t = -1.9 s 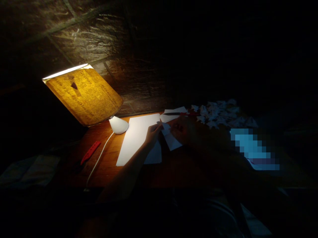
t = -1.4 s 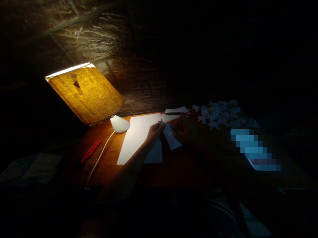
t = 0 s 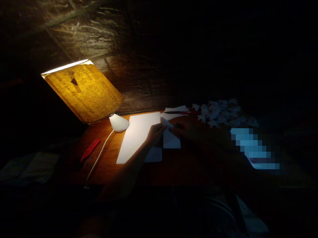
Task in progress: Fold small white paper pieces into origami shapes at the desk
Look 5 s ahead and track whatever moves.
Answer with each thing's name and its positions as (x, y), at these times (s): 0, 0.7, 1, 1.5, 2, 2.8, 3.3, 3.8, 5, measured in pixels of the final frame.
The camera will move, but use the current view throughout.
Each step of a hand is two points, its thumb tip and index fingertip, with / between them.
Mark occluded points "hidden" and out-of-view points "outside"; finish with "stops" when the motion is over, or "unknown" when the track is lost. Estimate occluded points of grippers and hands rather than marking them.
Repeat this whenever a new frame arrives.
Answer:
small white paper being folded: (171, 137) (174, 145) (173, 146) (172, 146) (172, 146) (171, 146) (170, 144) (169, 136) (169, 142)
left hand: (169, 126)/(163, 133) (175, 134)/(166, 140) (175, 134)/(166, 140) (174, 133)/(166, 140) (173, 134)/(167, 140) (173, 134)/(165, 140) (173, 132)/(166, 138) (168, 126)/(160, 133) (167, 124)/(162, 131)
right hand: (170, 128)/(172, 130) (171, 124)/(171, 125) (173, 124)/(173, 123) (174, 124)/(175, 123) (173, 124)/(174, 124) (171, 121)/(176, 130) (172, 120)/(175, 129) (168, 127)/(175, 133) (167, 135)/(171, 136)

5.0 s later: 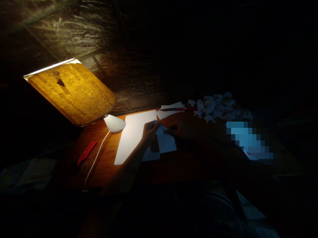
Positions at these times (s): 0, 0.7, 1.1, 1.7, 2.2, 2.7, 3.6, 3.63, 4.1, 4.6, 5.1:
left hand: (163, 122)/(159, 129) (167, 126)/(161, 130) (164, 123)/(158, 129) (166, 127)/(162, 129) (158, 121)/(155, 126) (155, 120)/(149, 126) (165, 124)/(161, 129) (166, 124)/(162, 129) (164, 123)/(160, 129) (153, 117)/(152, 124) (153, 117)/(151, 124)
right hand: (163, 133)/(167, 134) (164, 132)/(169, 134) (164, 128)/(170, 132) (165, 128)/(168, 131) (164, 128)/(170, 131) (164, 129)/(169, 132) (163, 128)/(168, 131) (163, 128)/(168, 131) (164, 127)/(168, 130) (167, 125)/(170, 127) (167, 125)/(170, 128)

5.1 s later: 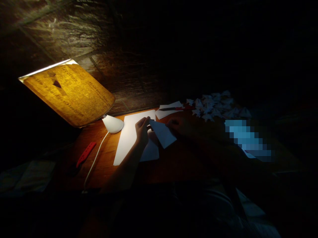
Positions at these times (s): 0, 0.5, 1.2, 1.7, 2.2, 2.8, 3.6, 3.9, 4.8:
left hand: (151, 116)/(150, 124) (152, 116)/(152, 123) (165, 125)/(160, 127) (161, 124)/(159, 127) (153, 120)/(150, 123) (149, 119)/(147, 123) (153, 118)/(158, 116) (153, 121)/(157, 120) (165, 127)/(162, 116)
right hand: (166, 125)/(169, 128) (166, 124)/(169, 127) (164, 128)/(168, 130) (163, 127)/(167, 129) (165, 128)/(167, 129) (164, 127)/(166, 129) (165, 125)/(168, 126) (164, 128)/(166, 129) (170, 119)/(168, 119)

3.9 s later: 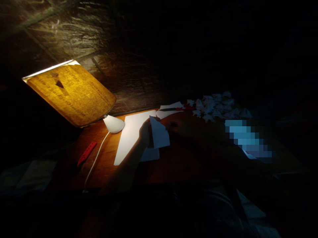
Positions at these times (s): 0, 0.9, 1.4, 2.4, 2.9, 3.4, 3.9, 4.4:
small white paper being folded: (160, 134) (164, 133) (167, 136) (164, 136) (164, 134) stops
left hand: (153, 122)/(158, 120) (166, 127)/(163, 116) (164, 124)/(169, 118) (166, 125)/(162, 127) (162, 123)/(161, 126) (164, 124)/(163, 126) (165, 125)/(161, 131) (165, 124)/(162, 130)
right hand: (164, 128)/(166, 129) (171, 119)/(168, 119) (170, 118)/(172, 116) (163, 124)/(167, 125) (166, 127)/(166, 127) (166, 125)/(166, 126) (167, 124)/(169, 126) (168, 124)/(169, 127)

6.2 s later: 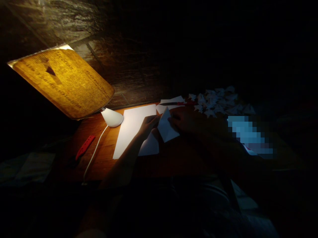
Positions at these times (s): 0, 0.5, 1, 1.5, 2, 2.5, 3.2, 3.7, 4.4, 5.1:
small white paper being folded: (167, 128) (168, 124) (169, 124) (166, 135) (166, 136) (166, 137) (165, 135) (164, 132) stops
left hand: (163, 117)/(159, 124) (164, 119)/(158, 127) (164, 119)/(158, 127) (163, 117)/(159, 124) (161, 114)/(159, 123) (159, 113)/(155, 123) (158, 115)/(157, 118) (163, 115)/(160, 122) stops
right hand: (168, 119)/(168, 121) (169, 116)/(172, 120) (169, 116)/(172, 120) (166, 126)/(166, 127) (164, 127)/(165, 129) (163, 128)/(166, 129) (162, 127)/(166, 128) (165, 123)/(168, 125) (164, 124)/(168, 126) (163, 125)/(166, 126)

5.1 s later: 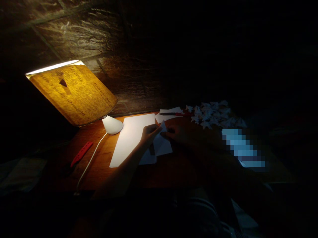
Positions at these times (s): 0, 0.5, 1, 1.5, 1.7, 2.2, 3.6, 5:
left hand: (164, 127)/(159, 134) (164, 128)/(158, 135) (167, 132)/(159, 137) (167, 133)/(160, 138) (167, 132)/(159, 138) (168, 133)/(160, 138) (163, 127)/(157, 135) (159, 126)/(158, 131)
right hand: (161, 134)/(165, 136) (162, 133)/(166, 134) (162, 129)/(168, 132) (163, 129)/(168, 132) (164, 127)/(170, 131) (165, 124)/(171, 129) (161, 131)/(164, 132) (161, 132)/(164, 133)

